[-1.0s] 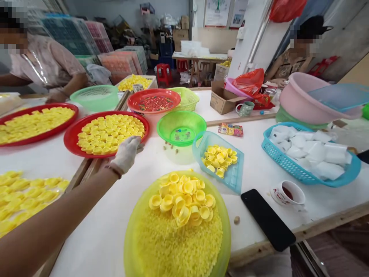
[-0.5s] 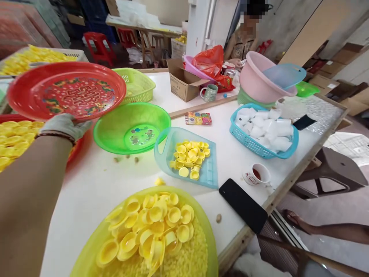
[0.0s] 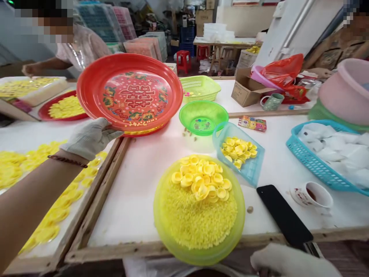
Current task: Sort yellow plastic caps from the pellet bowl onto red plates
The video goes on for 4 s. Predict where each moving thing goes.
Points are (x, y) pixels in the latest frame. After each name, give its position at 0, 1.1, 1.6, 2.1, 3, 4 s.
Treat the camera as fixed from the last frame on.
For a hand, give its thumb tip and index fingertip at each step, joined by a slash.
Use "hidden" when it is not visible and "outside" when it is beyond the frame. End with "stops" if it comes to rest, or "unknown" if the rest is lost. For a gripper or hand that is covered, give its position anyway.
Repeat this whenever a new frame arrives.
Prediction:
red plate with floral pattern: (130, 94) (200, 138) (146, 168) (118, 183) (115, 191) (115, 191)
yellow plastic cap: hidden hidden hidden hidden (190, 221) (202, 221)
left hand: (116, 121)/(120, 121) (164, 212)/(159, 199) unknown
right hand: outside (269, 182)/(263, 174) (229, 208)/(222, 183) (214, 206)/(200, 201) (214, 240)/(209, 231) (215, 219)/(204, 218)

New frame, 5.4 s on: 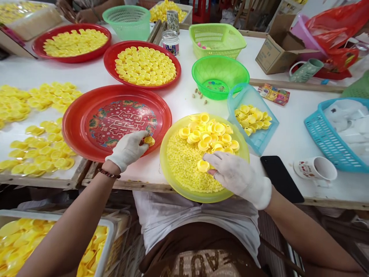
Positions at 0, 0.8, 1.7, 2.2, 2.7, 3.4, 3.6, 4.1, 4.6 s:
yellow plastic cap: (203, 165) (189, 159) (196, 162) (155, 122) (156, 133) stops
yellow plastic cap: hidden hidden hidden hidden hidden (192, 154) (192, 155) (198, 161) (199, 161)
right hand: (211, 169)/(208, 166) (206, 179)/(206, 169) (217, 166)/(211, 168) (217, 151)/(210, 148) (210, 138)/(211, 140) (206, 176)/(200, 171) (211, 168)/(204, 169) (217, 160)/(210, 159) (213, 164)/(206, 165)

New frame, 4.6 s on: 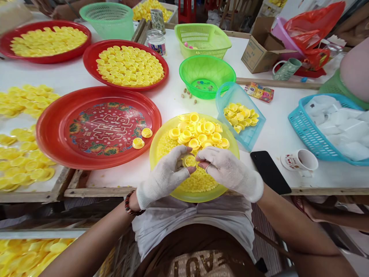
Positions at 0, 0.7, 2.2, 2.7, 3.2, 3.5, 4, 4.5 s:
yellow plastic cap: (190, 162) (147, 125) (105, 142) (125, 135) (143, 128) stops
yellow plastic cap: hidden hidden hidden hidden hidden (186, 142) (163, 155) (178, 155)
left hand: (193, 167)/(192, 153) (151, 126)/(148, 126) (109, 145)/(106, 143) unknown
right hand: (203, 164)/(196, 165) (198, 178)/(199, 173) (145, 125)/(144, 127) (163, 140)/(166, 143) (198, 172)/(199, 174) (197, 147)/(194, 149) (193, 176)/(186, 168) (195, 164)/(190, 165)

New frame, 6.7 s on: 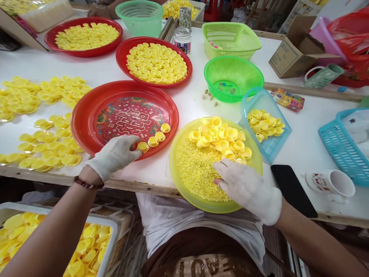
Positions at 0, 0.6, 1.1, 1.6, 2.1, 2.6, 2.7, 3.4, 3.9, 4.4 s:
yellow plastic cap: (134, 148) (143, 147) stops
yellow plastic cap: hidden (190, 140) (203, 163) (203, 167) (165, 112) (167, 121) (167, 121) (152, 115) (155, 123) (155, 121)
left hand: (139, 149)/(138, 148) (194, 146)/(193, 140) (203, 169)/(204, 161) (206, 169)/(205, 163) (168, 117)/(167, 113) (165, 123)/(168, 121) (167, 121)/(168, 120) (151, 116)/(150, 110) (147, 122)/(147, 118) (150, 121)/(149, 118)
right hand: (217, 180)/(218, 177) (216, 172)/(210, 172) (222, 168)/(213, 168) (218, 166)/(207, 166) (222, 178)/(218, 180) (214, 178)/(211, 180) (211, 178)/(209, 180) (178, 125)/(176, 128) (165, 115)/(164, 114) (163, 114)/(162, 113)

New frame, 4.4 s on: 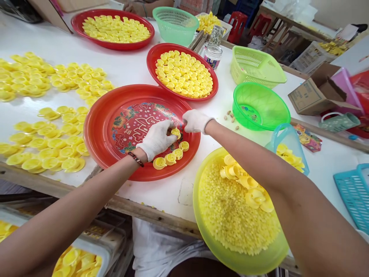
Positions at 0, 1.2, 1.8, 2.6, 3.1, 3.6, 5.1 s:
yellow plastic cap: (175, 133) (185, 131) (188, 137) stops
left hand: (177, 136)/(175, 132) (187, 135)/(185, 130) (186, 139)/(194, 135) (184, 135)/(190, 135) (186, 137)/(192, 135) (244, 191)/(242, 183) (237, 199)/(236, 188)
right hand: (189, 130)/(187, 127) (200, 125)/(197, 128) (243, 212)/(233, 213) (198, 134)/(189, 135) (198, 135)/(190, 136) unknown

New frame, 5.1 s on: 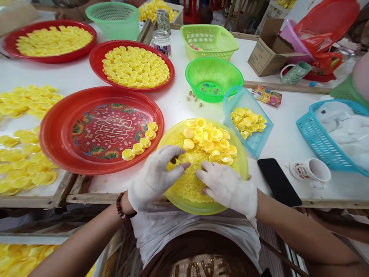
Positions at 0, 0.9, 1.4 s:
yellow plastic cap: (174, 161) (152, 119) (152, 119)
left hand: (183, 161)/(181, 153) (178, 133)/(180, 131) (181, 149)/(185, 150)
right hand: (203, 187)/(203, 180) (197, 179)/(192, 173) (200, 177)/(195, 179)

